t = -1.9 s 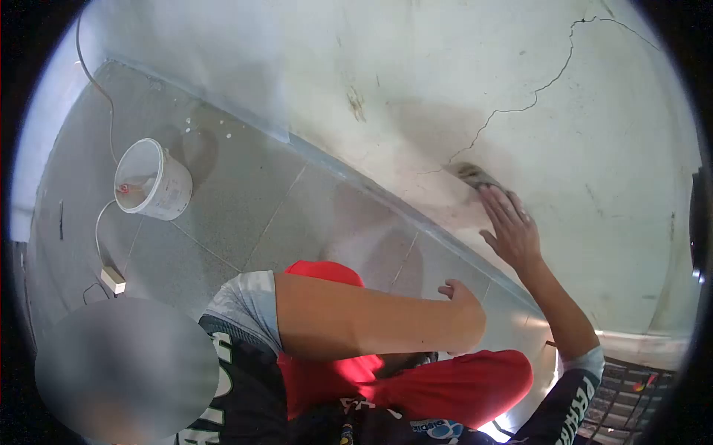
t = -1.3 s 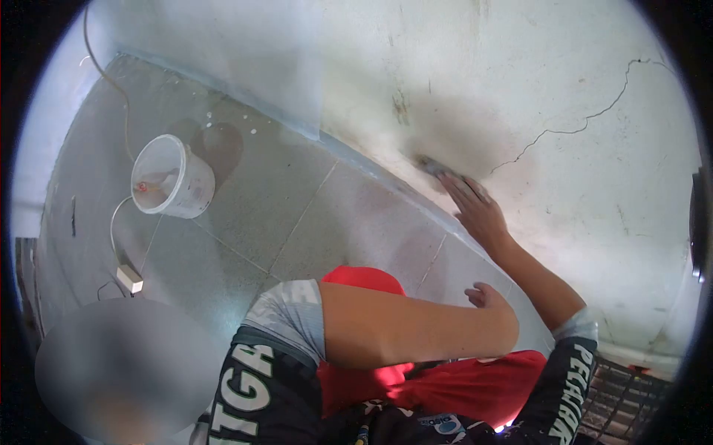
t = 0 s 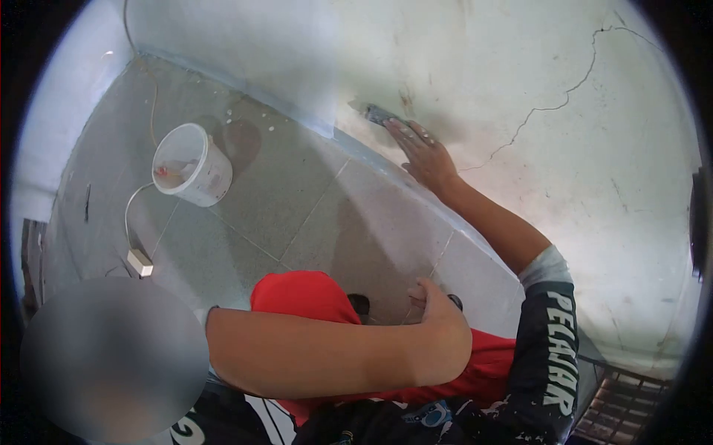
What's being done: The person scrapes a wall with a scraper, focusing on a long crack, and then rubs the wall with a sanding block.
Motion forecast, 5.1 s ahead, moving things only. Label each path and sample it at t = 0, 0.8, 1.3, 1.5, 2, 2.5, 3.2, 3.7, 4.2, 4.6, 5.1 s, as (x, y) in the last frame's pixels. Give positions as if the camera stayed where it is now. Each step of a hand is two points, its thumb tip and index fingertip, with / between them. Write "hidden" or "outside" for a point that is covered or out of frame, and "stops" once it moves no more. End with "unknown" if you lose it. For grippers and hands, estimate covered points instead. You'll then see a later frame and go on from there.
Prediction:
worn gray sandpaper block: (387, 120) (383, 91) (397, 126) (371, 120) (393, 160) (440, 165) (435, 164) (422, 183) (430, 215) (426, 229) (427, 217)
left hand: (419, 343)/(416, 325) (418, 330)/(425, 309) (412, 329)/(422, 304) (413, 329)/(427, 305) (411, 323)/(416, 297) (411, 303)/(419, 286) (422, 294)/(416, 279) (424, 295)/(422, 282) (425, 290)/(421, 277) (427, 290)/(422, 277) (425, 299)/(423, 285)
right hand: (401, 166)/(388, 123) (397, 141)/(384, 95) (416, 171)/(401, 125) (389, 167)/(375, 125) (413, 195)/(399, 158) (457, 207)/(444, 169) (455, 193)/(440, 170) (452, 213)/(437, 190) (448, 216)/(442, 189) (439, 231)/(433, 214) (447, 228)/(439, 209)

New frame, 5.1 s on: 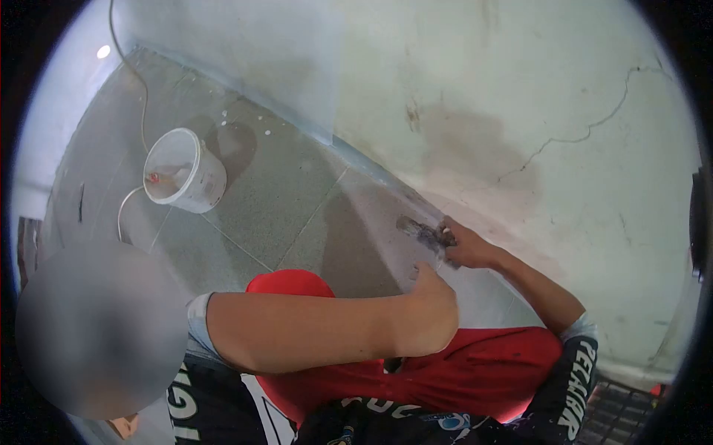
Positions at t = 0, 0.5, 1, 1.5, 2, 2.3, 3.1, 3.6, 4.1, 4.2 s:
worn gray sandpaper block: (428, 236) (441, 163) (401, 154) (402, 169) (350, 147) (426, 174) (428, 173) (364, 135) (349, 138) (352, 140)
left hand: (423, 329)/(422, 313) (424, 335)/(424, 314) (419, 334)/(424, 309) (427, 327)/(438, 304) (428, 337)/(437, 314) (432, 335)/(450, 308) (420, 337)/(437, 310) (430, 332)/(441, 304) (429, 343)/(442, 313) (427, 341)/(439, 309)
right hand: (448, 248)/(440, 228) (470, 195)/(459, 175) (437, 180)/(414, 154) (438, 195)/(417, 170) (381, 177)/(357, 152) (454, 225)/(437, 178) (456, 220)/(440, 177) (397, 179)/(375, 139) (382, 167)/(360, 140) (388, 171)/(365, 144)

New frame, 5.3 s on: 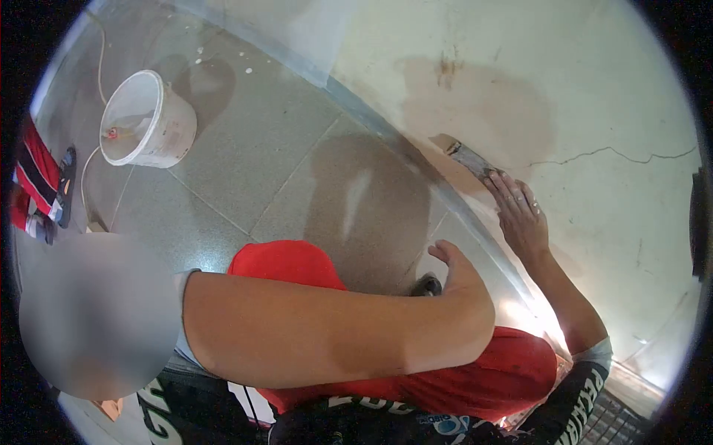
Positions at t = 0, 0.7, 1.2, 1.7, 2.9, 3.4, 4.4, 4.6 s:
worn gray sandpaper block: (476, 165) (450, 155) (363, 94) (418, 147) (420, 149) (364, 114) (438, 169) (420, 153)
left hand: (430, 329)/(443, 296) (434, 336)/(448, 299) (427, 358)/(439, 322) (417, 342)/(437, 298) (419, 342)/(431, 306) (418, 358)/(434, 314) (420, 343)/(437, 304) (417, 348)/(432, 308)
right hand: (504, 209)/(489, 175) (480, 194)/(462, 163) (398, 133)/(379, 101) (449, 183)/(433, 153) (455, 179)/(437, 155) (397, 145)/(377, 121) (468, 198)/(455, 174) (448, 185)/(433, 160)

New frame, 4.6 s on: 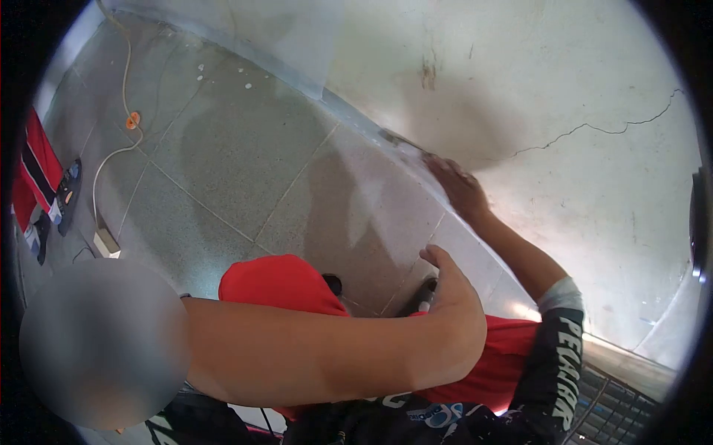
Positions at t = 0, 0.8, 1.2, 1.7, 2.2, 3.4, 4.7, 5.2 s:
worn gray sandpaper block: (414, 152) (446, 177) (437, 215) (437, 233) (370, 189) (381, 117) (348, 98) (337, 95)
left hand: (423, 334)/(435, 294) (428, 323)/(433, 284) (446, 295)/(430, 266) (446, 236)/(419, 233) (375, 200)/(365, 190) (405, 108)/(376, 116) (375, 93)/(349, 102) (350, 86)/(345, 93)
right hand: (445, 182)/(427, 158) (475, 209)/(464, 189) (461, 208)/(456, 201) (462, 208)/(450, 202) (437, 228)/(444, 218) (465, 263)/(470, 255) (482, 261)/(487, 256) (477, 264)/(480, 258)

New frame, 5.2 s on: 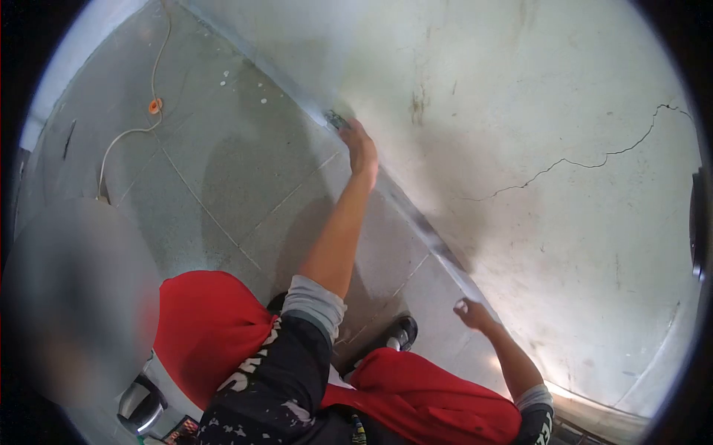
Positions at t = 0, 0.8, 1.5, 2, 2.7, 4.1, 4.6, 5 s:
worn gray sandpaper block: (340, 125) (405, 169) (423, 158) (413, 125) (382, 131) (432, 121) (418, 67) (348, 68)
left hand: (352, 118)/(348, 125) (440, 181)/(401, 164) (459, 186)/(417, 153) (440, 149)/(399, 116) (388, 115)/(369, 106) (475, 158)/(426, 110) (445, 90)/(408, 54) (364, 72)/(359, 62)
right hand: (453, 308)/(458, 303) (457, 323)/(464, 317) (462, 280)/(471, 269) (479, 337)/(494, 309) (456, 337)/(468, 301) (458, 333)/(469, 300) (467, 337)/(478, 306) (464, 339)/(475, 305)

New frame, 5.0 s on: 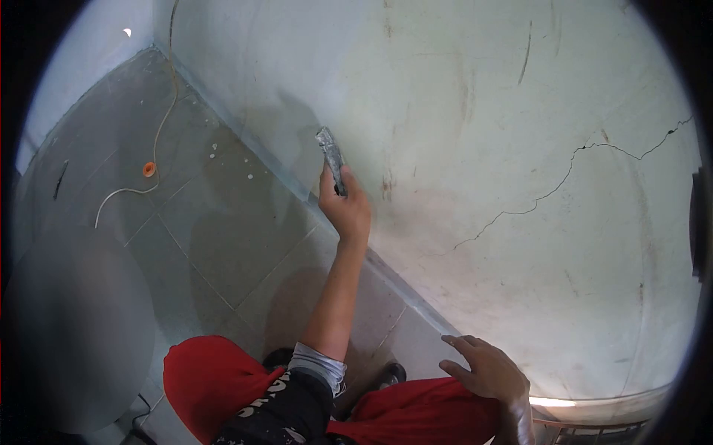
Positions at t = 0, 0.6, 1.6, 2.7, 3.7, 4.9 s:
worn gray sandpaper block: (332, 159) (334, 181) (356, 126) (361, 100) (365, 142) (345, 124)
left hand: (344, 163)/(339, 153) (322, 170)/(332, 157) (404, 138)/(351, 118) (406, 126)/(361, 87) (413, 164)/(365, 130) (393, 140)/(342, 118)
right hand: (445, 361)/(450, 335) (441, 361)/(446, 334) (440, 359)/(446, 333) (438, 354)/(444, 332) (431, 350)/(436, 327) (446, 363)/(452, 339)

